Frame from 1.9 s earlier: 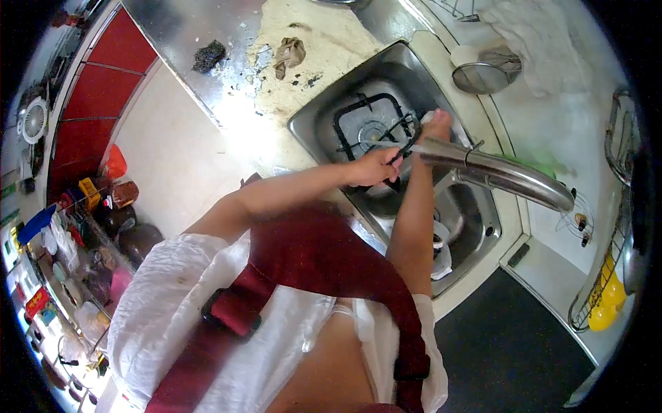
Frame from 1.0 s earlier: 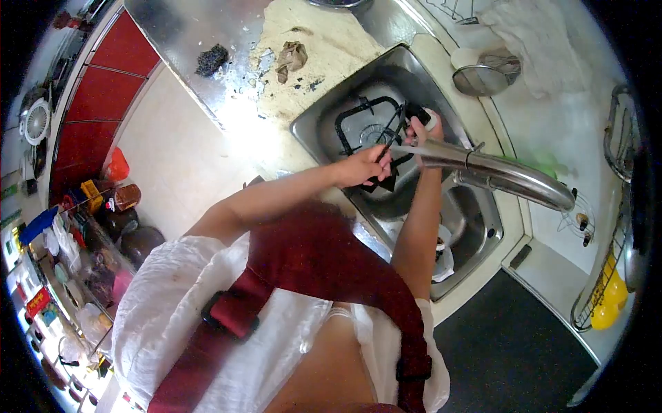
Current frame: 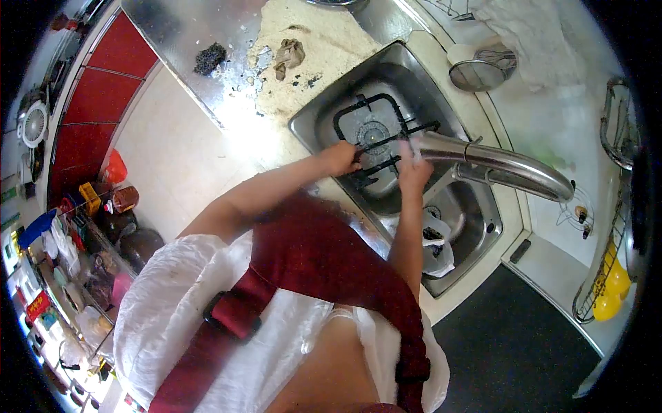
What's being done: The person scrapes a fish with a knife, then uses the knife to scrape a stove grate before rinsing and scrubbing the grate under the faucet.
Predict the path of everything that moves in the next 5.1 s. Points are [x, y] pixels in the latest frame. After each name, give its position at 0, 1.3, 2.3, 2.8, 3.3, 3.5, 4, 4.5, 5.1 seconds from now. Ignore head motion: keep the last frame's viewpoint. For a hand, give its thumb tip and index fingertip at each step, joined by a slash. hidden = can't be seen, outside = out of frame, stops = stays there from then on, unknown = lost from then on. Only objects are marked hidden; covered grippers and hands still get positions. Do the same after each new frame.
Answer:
black square stove grate: [387, 154] [382, 148] [392, 143] [393, 140] [387, 139] [387, 148] [387, 151] [385, 150] [390, 158]
pale scrubbing sponge cloth: [414, 153] [408, 117] [440, 115] [424, 136] [415, 143] [412, 145] [404, 151] [410, 150] [408, 131]
left hand: [355, 171]/[355, 160] [399, 137]/[393, 138] [368, 160]/[368, 153] [361, 161]/[357, 155] [373, 109]/[383, 136] [388, 120]/[387, 135] [394, 127]/[393, 141] [390, 128]/[394, 144] [390, 126]/[390, 135]
right hand: [401, 144]/[408, 141] [415, 106]/[418, 106] [453, 111]/[454, 116] [428, 120]/[424, 118] [392, 134]/[397, 132] [398, 143]/[401, 135] [403, 145]/[409, 140] [411, 147]/[421, 140] [408, 127]/[413, 123]

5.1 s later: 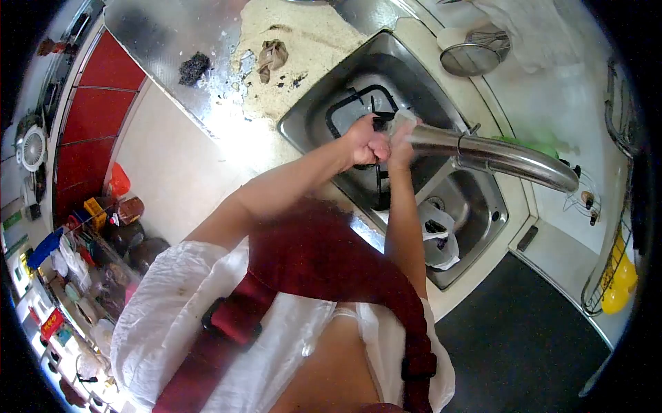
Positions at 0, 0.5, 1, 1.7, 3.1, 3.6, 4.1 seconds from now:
black square stove grate: [383, 153] [379, 148] [381, 150] [375, 137] [389, 139] stops
pale scrubbing sponge cloth: [401, 123] [404, 141] [397, 127] [394, 122] [403, 133] [400, 112] [430, 114]
left hand: [381, 120]/[381, 130] [380, 120]/[386, 136] [387, 111]/[394, 131] [389, 106]/[397, 139] [383, 142]/[371, 152] [381, 150]/[363, 161] [373, 159]/[361, 166]
right hand: [401, 119]/[406, 114] [406, 132]/[412, 126] [395, 123]/[405, 114] [390, 126]/[401, 117] [402, 128]/[405, 120] [408, 96]/[408, 85] [444, 105]/[448, 105]

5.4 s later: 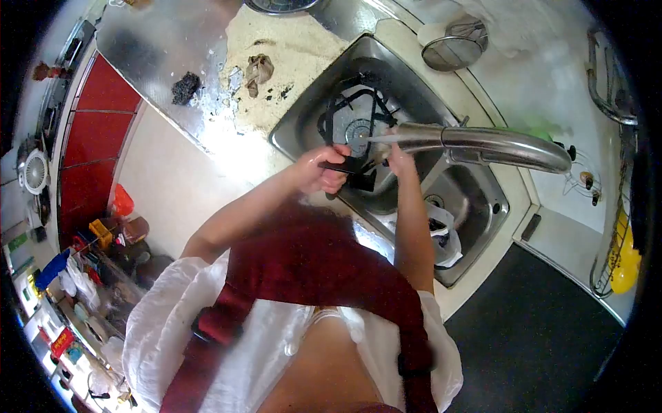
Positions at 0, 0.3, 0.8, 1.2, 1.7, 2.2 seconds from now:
black square stove grate: [357, 134] [344, 120] [339, 113] [351, 114] [387, 120] [393, 125]
pale scrubbing sponge cloth: [380, 152] [380, 153] [382, 154] [392, 164] [413, 162] [410, 171]
left hand: [340, 158]/[335, 165] [309, 137]/[314, 147] [253, 88]/[289, 107] [268, 85]/[305, 101] [309, 90]/[350, 104] [338, 128]/[350, 128]
right hand: [390, 132]/[388, 127] [370, 119]/[376, 119] [390, 121]/[385, 122] [401, 136]/[400, 130] [440, 144]/[437, 144] [445, 151]/[442, 151]

